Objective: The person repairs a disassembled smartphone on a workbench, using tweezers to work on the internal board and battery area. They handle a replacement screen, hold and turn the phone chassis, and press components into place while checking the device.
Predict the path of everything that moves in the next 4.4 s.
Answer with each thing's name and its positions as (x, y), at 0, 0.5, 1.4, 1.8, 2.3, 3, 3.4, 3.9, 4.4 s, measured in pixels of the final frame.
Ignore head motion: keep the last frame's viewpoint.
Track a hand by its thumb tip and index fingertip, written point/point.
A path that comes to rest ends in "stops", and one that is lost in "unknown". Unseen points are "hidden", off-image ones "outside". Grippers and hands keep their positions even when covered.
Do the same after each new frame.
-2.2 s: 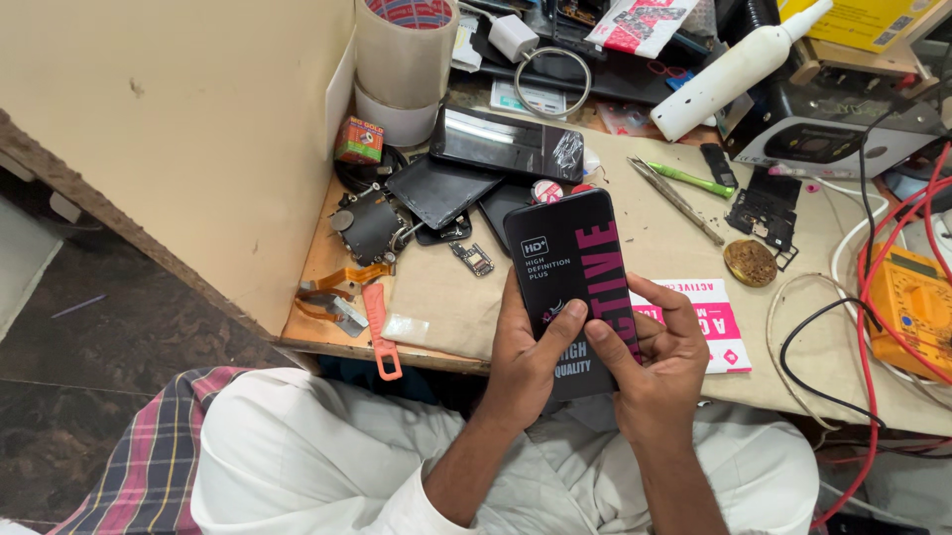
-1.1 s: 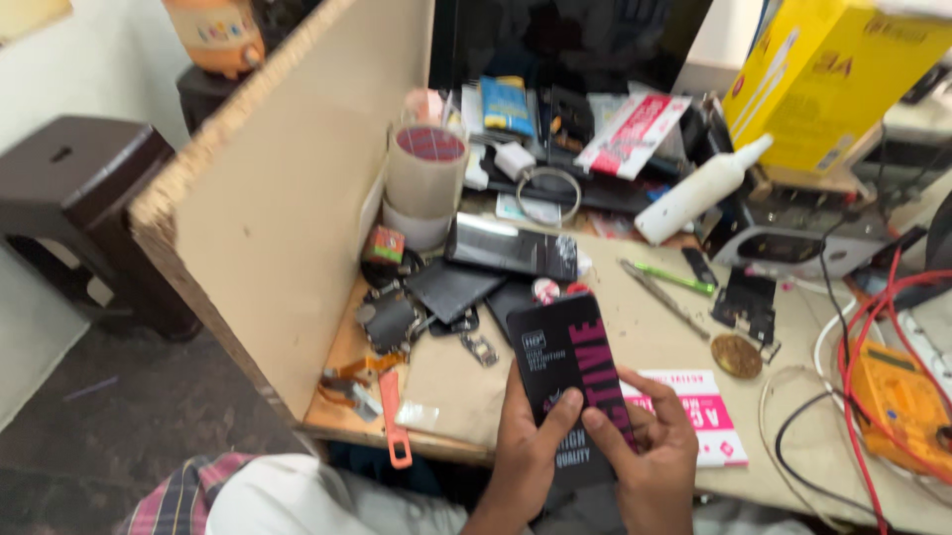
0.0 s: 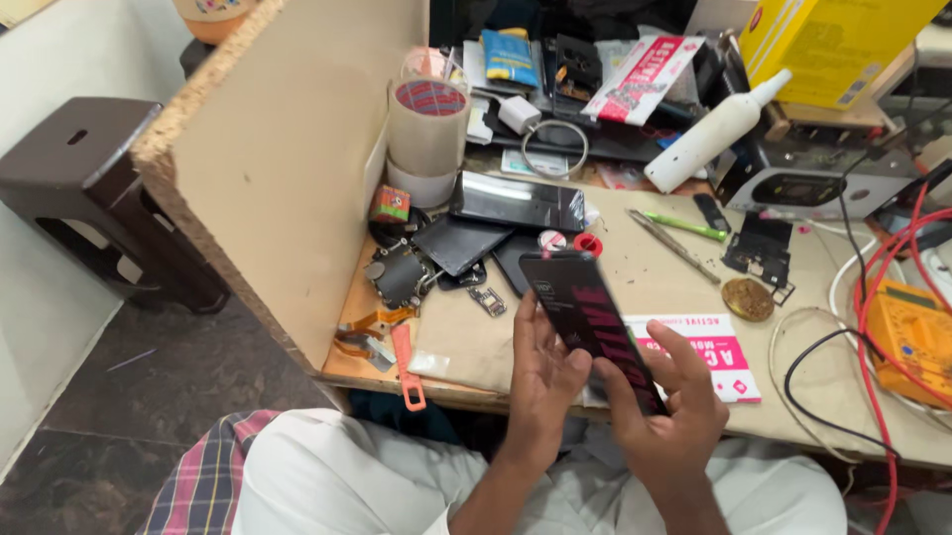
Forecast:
disassembled smartphone: (595, 336) (514, 374) (524, 391) (529, 385) (535, 378) (610, 357) (576, 364) (564, 364) (565, 365)
left hand: (583, 353)/(542, 281) (491, 354)/(493, 292) (492, 372)/(521, 293) (502, 371)/(534, 294) (535, 362)/(536, 334) (555, 357)/(551, 283) (569, 379)/(565, 328) (581, 381)/(557, 323) (590, 381)/(559, 330)
right hand: (606, 363)/(661, 320) (680, 442)/(686, 366) (633, 418)/(613, 429) (602, 457)/(580, 400) (607, 454)/(601, 407) (645, 429)/(596, 408) (638, 429)/(552, 439) (613, 417)/(644, 357) (605, 411)/(628, 360)

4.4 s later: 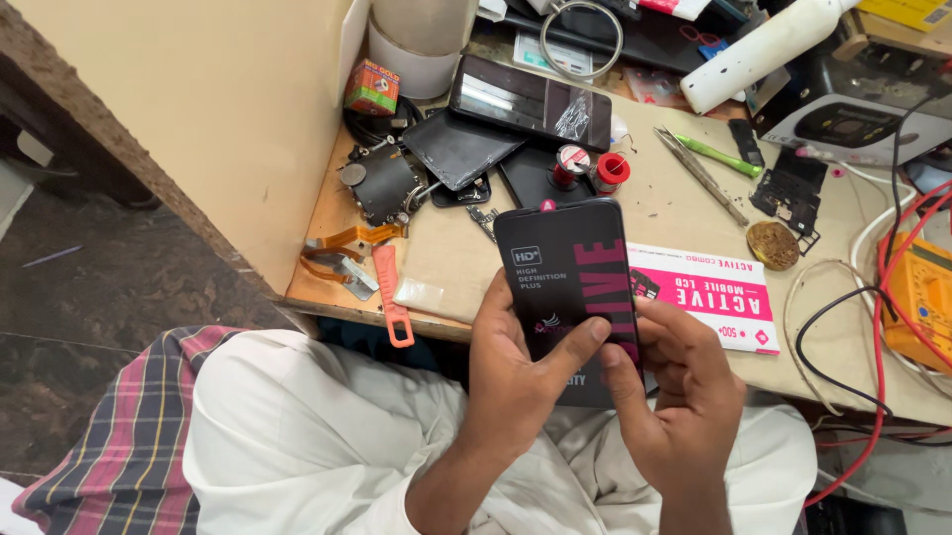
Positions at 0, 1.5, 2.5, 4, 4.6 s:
disassembled smartphone: (573, 303) (535, 331) (580, 348) (583, 333) (569, 326)
left hand: (604, 324)/(572, 264) (502, 321)/(546, 238) (533, 396)/(603, 267) (599, 377)/(518, 253) (585, 368)/(513, 248)
right hand: (608, 353)/(642, 302) (529, 401)/(586, 346) (540, 412)/(657, 342) (611, 404)/(604, 298) (596, 390)/(596, 304)

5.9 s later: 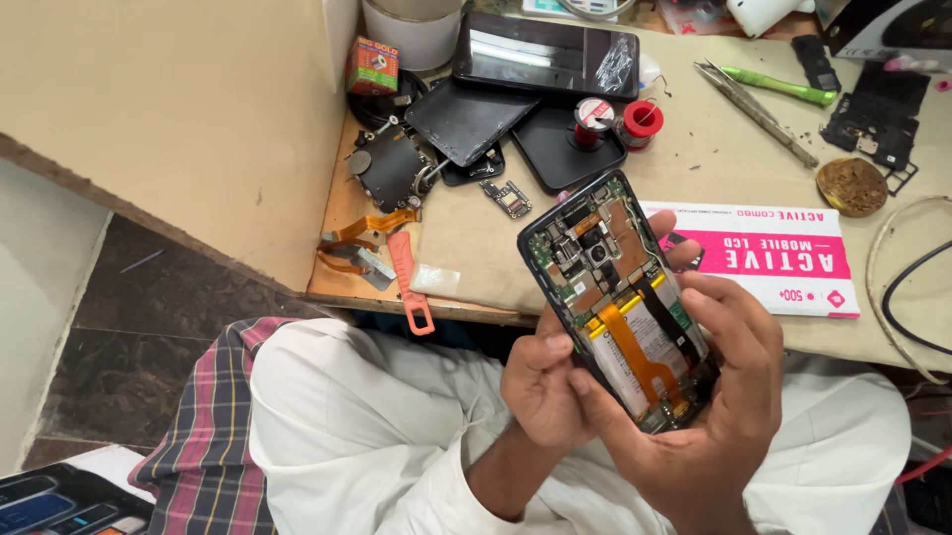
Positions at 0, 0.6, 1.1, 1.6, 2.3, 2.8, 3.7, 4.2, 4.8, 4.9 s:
disassembled smartphone: (622, 300) (729, 255) (721, 266) (722, 272) stops
metal tweezers: (757, 114) (757, 114) (748, 103) (803, 190) (907, 353) (834, 395) (816, 403) (822, 394) (831, 400) (845, 401)
left hand: (564, 335)/(627, 216) (650, 318)/(595, 200) (669, 325)/(683, 214) (673, 339)/(676, 248) (726, 356)/(710, 281) (715, 368)/(723, 316) (715, 352)/(725, 317) stops
right hand: (583, 369)/(696, 296) (740, 325)/(774, 193) (753, 134)/(755, 80) unknown

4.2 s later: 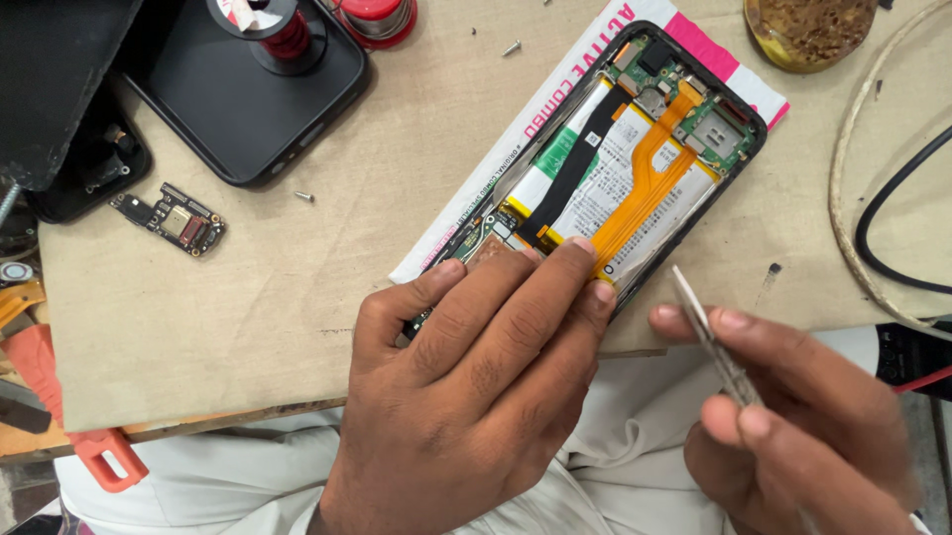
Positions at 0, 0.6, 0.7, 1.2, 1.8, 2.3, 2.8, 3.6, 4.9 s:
disassembled smartphone: (592, 211) (598, 207) (597, 208) (602, 209) (593, 223) (591, 225) (581, 225) (565, 219) (547, 214)
metal tweezers: (744, 395) (755, 412) (777, 403) (807, 348) (755, 411) (747, 418) (700, 423) (821, 336) (648, 249)
pink and white LCD packet: (591, 175) (591, 175) (591, 175) (591, 175) (586, 184) (584, 187) (584, 187) (567, 184) (547, 174)
left hand: (588, 336)/(599, 299) (595, 334)/(605, 298) (591, 336)/(605, 295) (592, 334)/(609, 290) (649, 405)/(611, 288) (621, 348)/(620, 274) (608, 345)/(618, 277) (536, 383)/(574, 294) (527, 397)/(572, 309)
right hand: (699, 417)/(754, 408) (707, 374)/(780, 375) (723, 364)/(764, 362) (791, 360)/(813, 352) (710, 406)/(776, 399) (690, 399)/(754, 393) (650, 396)/(656, 389) (711, 307)/(782, 269) (604, 324)/(592, 197)

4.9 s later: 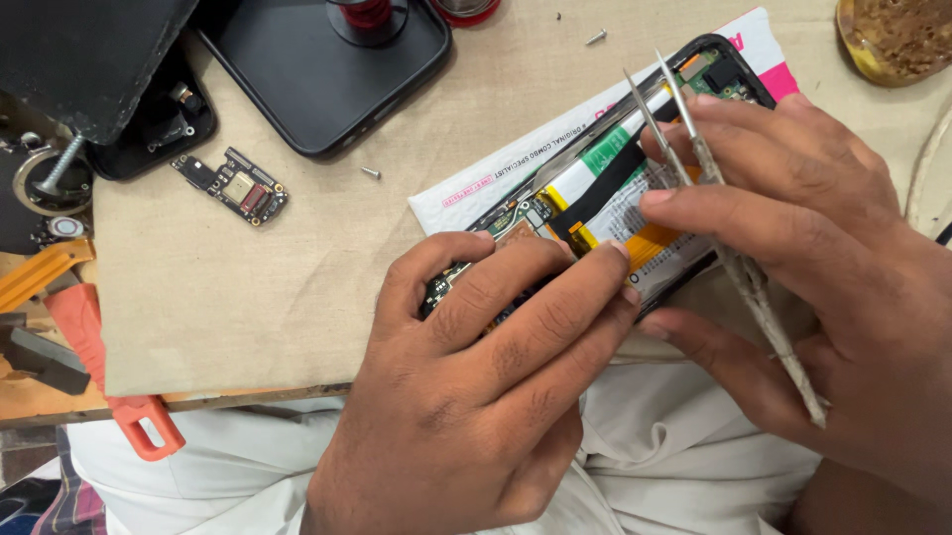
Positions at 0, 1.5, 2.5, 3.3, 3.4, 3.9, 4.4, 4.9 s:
disassembled smartphone: (607, 211) (621, 208) (623, 204) stops
metal tweezers: (736, 253) (840, 412) (850, 372) (853, 369) stops
left hand: (569, 396)/(629, 309) (622, 330)/(626, 305) (628, 333)/(631, 279) (640, 330)/(636, 277) (639, 333)/(636, 276) stops
right hand: (651, 327)/(662, 197) (845, 443)/(837, 384) (812, 383)/(802, 332) (825, 379)/(814, 328) (826, 379)/(810, 325) (824, 376)/(816, 327) (824, 375)/(817, 329) (824, 382)/(815, 336)

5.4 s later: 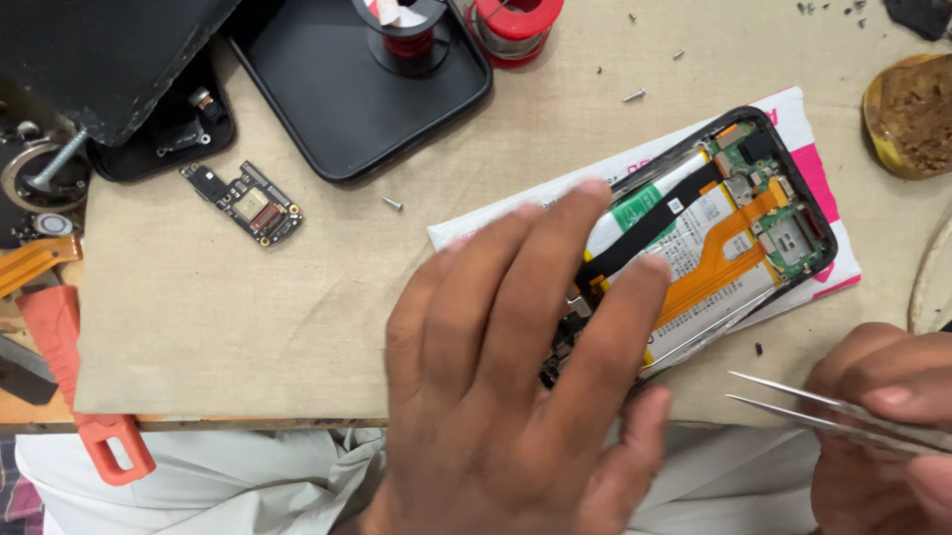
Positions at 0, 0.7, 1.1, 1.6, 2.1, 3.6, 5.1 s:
disassembled smartphone: (643, 263) (642, 265) (642, 269) (643, 269) (646, 269) (614, 287) (570, 115)
metal tweezers: (892, 435) (908, 438) (907, 439) (908, 440) (909, 443) (928, 154) outside
left hand: (651, 395)/(650, 266) (653, 389)/(645, 226) (646, 404)/(650, 238) (647, 406)/(652, 249) (641, 408)/(651, 244) (561, 402)/(545, 251) (573, 138)/(550, 7)
right hand: (848, 405)/(829, 392) (944, 453)/(910, 408) (947, 461)/(908, 408) (948, 459)/(905, 417) (948, 460)/(909, 412) outside/(905, 96) (685, 180)/(815, 53)

